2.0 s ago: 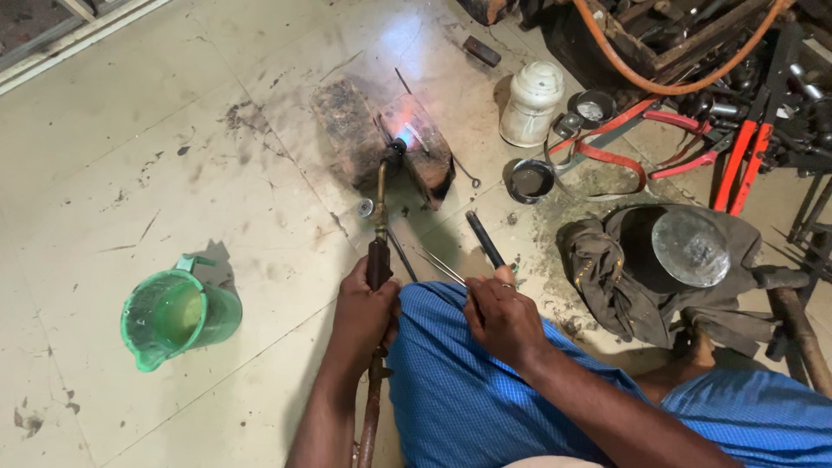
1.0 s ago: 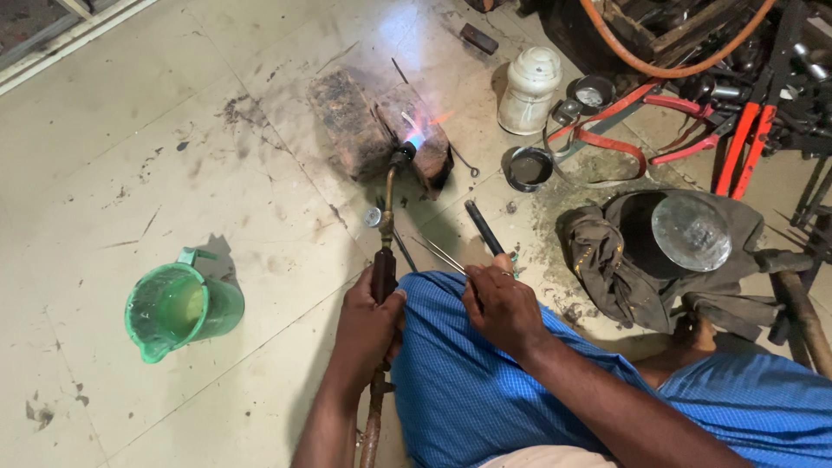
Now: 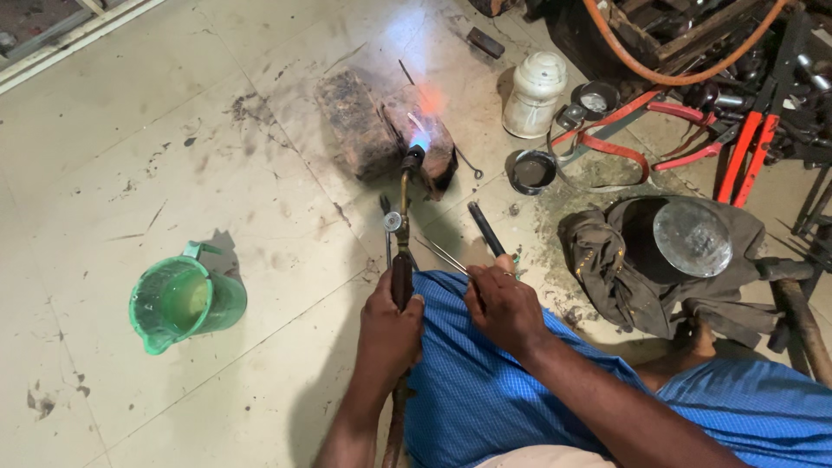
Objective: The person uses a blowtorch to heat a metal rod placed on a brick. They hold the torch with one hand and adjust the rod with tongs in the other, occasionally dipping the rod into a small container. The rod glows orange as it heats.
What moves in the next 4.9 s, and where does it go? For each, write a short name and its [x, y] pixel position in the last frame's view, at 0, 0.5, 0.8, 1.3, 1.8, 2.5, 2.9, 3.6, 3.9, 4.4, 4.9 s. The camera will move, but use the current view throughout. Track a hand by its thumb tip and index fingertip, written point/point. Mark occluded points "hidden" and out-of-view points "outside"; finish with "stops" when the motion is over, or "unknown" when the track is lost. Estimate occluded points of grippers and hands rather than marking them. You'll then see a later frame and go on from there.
brass blowtorch with dark handle: [403, 254] [402, 253] [402, 253] [402, 251] [398, 247] [391, 234] [393, 242] stops
left hand: [417, 297]/[402, 267] [417, 295]/[401, 262] [416, 296]/[401, 260] [416, 294]/[402, 262] [413, 292]/[402, 267] [406, 275]/[403, 259] [407, 284]/[402, 263] [408, 285]/[400, 263] stops

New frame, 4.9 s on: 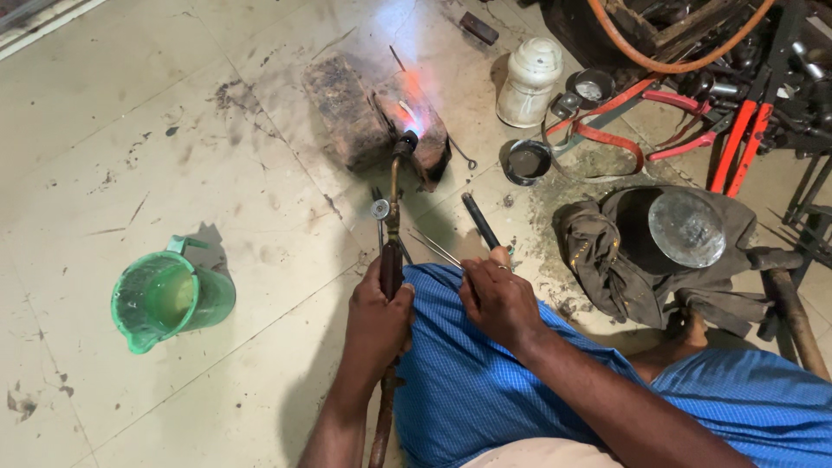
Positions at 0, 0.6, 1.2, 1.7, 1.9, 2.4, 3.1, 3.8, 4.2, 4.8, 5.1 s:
brass blowtorch with dark handle: [393, 242] [392, 242] [393, 241] [394, 240] [394, 240] [393, 241] [392, 240] [392, 241] [392, 241] [390, 238] [381, 224]
left hand: [407, 285]/[399, 259] [406, 285]/[395, 256] [408, 284]/[395, 256] [409, 284]/[397, 255] [409, 284]/[398, 255] [408, 285]/[401, 261] [408, 283]/[397, 256] [407, 284]/[400, 261] [407, 283]/[395, 256] [405, 281]/[396, 254] [396, 268]/[392, 247]

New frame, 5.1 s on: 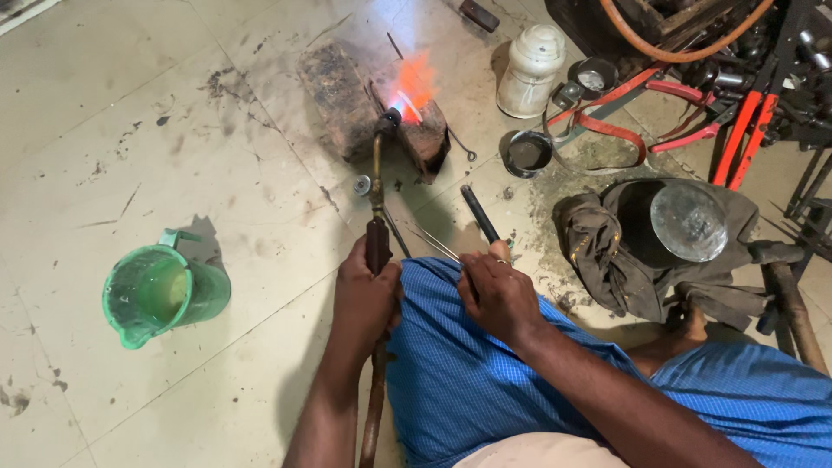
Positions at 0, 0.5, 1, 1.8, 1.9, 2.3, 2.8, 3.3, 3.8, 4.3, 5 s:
brass blowtorch with dark handle: [377, 218] [375, 215] [375, 217] [389, 241] [385, 236] [379, 227] [376, 220] [391, 246] [382, 247] [385, 230] [326, 192]
steel tweezers: [445, 248] [445, 248] [446, 248] [439, 241] [441, 239] [420, 221] [420, 221] [420, 221] hidden hidden [425, 218]
left hand: [393, 264]/[388, 242] [392, 257]/[388, 239] [393, 259]/[391, 247] [405, 286]/[393, 256] [402, 279]/[395, 257] [397, 269]/[390, 247] [395, 264]/[390, 243] [410, 291]/[393, 255] [402, 304]/[394, 285] [402, 281]/[386, 259] [345, 225]/[325, 211]
right hand: [464, 275]/[462, 259] [465, 274]/[464, 257] [465, 274]/[464, 257] [457, 270]/[457, 257] [453, 269]/[458, 259] [454, 269]/[460, 261] [459, 270]/[462, 259] [432, 244]/[436, 197] [384, 237]/[387, 227] [373, 212]/[387, 211] [437, 248]/[448, 230]

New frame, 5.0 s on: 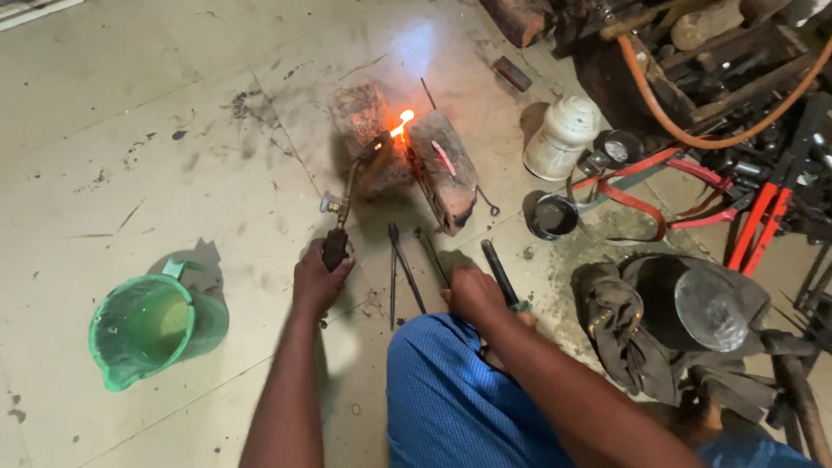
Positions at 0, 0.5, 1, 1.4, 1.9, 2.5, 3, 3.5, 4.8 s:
steel tweezers: [434, 261] [443, 261] [488, 194] [486, 188] [482, 186] [472, 185] [480, 185] [481, 183] [511, 191]
short silver metal rod: [443, 157] [443, 157] [443, 157] [443, 157] [451, 151] [442, 154] [443, 151] [444, 152] [457, 173]
left hand: [353, 261]/[332, 244] [359, 301]/[320, 278] [464, 336]/[447, 314] [463, 335]/[447, 315] [464, 335]/[449, 314] [464, 335]/[446, 314] stops
right hand: [445, 294]/[457, 275] [453, 277]/[462, 272] [505, 213]/[505, 200] [499, 207]/[502, 196] [491, 202]/[494, 191] [490, 207]/[489, 193] [493, 203]/[495, 191] [491, 201]/[495, 190] [531, 207]/[527, 194]

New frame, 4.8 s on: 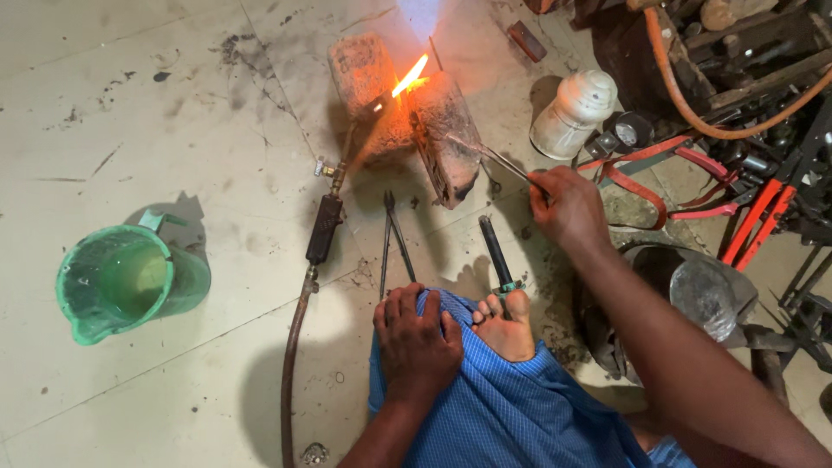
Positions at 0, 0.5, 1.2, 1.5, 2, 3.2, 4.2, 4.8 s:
steel tweezers: [515, 170] [515, 164] [515, 159] [514, 159] [512, 161] [495, 186] stops
short silver metal rod: [465, 144] [463, 144] [466, 139] [465, 141] [464, 141] [453, 150] stops
right hand: [533, 189]/[531, 175] [536, 182]/[532, 168] [535, 173]/[533, 163] [538, 175]/[537, 162] [535, 177]/[531, 165] [509, 206]/[504, 192] [506, 219]/[498, 201] [508, 206]/[507, 196]

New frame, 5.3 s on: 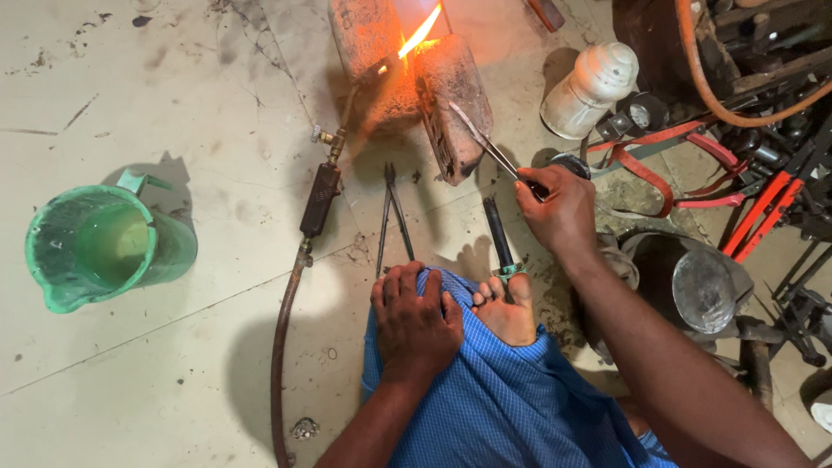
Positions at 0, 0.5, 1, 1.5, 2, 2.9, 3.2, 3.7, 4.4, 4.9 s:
steel tweezers: [507, 164] [505, 159] [525, 180] [789, 337] [759, 337] [724, 328] [669, 247] [508, 142] [553, 269] [553, 285]
short silver metal rod: [465, 121] [466, 120] [487, 137] [738, 287] [727, 295] [699, 284] [637, 189] [478, 99] [480, 111] [480, 111]
left hand: [448, 299]/[432, 275] [449, 299]/[434, 275] [450, 297]/[436, 275] [452, 297]/[444, 274] [447, 286]/[440, 265] [456, 294]/[449, 274] [462, 298]/[454, 275] [451, 302]/[437, 276] [449, 304]/[440, 281] [419, 310]/[413, 287]
right hand: [519, 185]/[522, 169] [515, 175]/[518, 165] [543, 196]/[538, 188] [807, 361]/[806, 343] [776, 366]/[776, 347] [748, 358]/[738, 342] [689, 276]/[684, 263] [516, 158]/[519, 146] [563, 293]/[569, 277] [783, 370]/[789, 365]

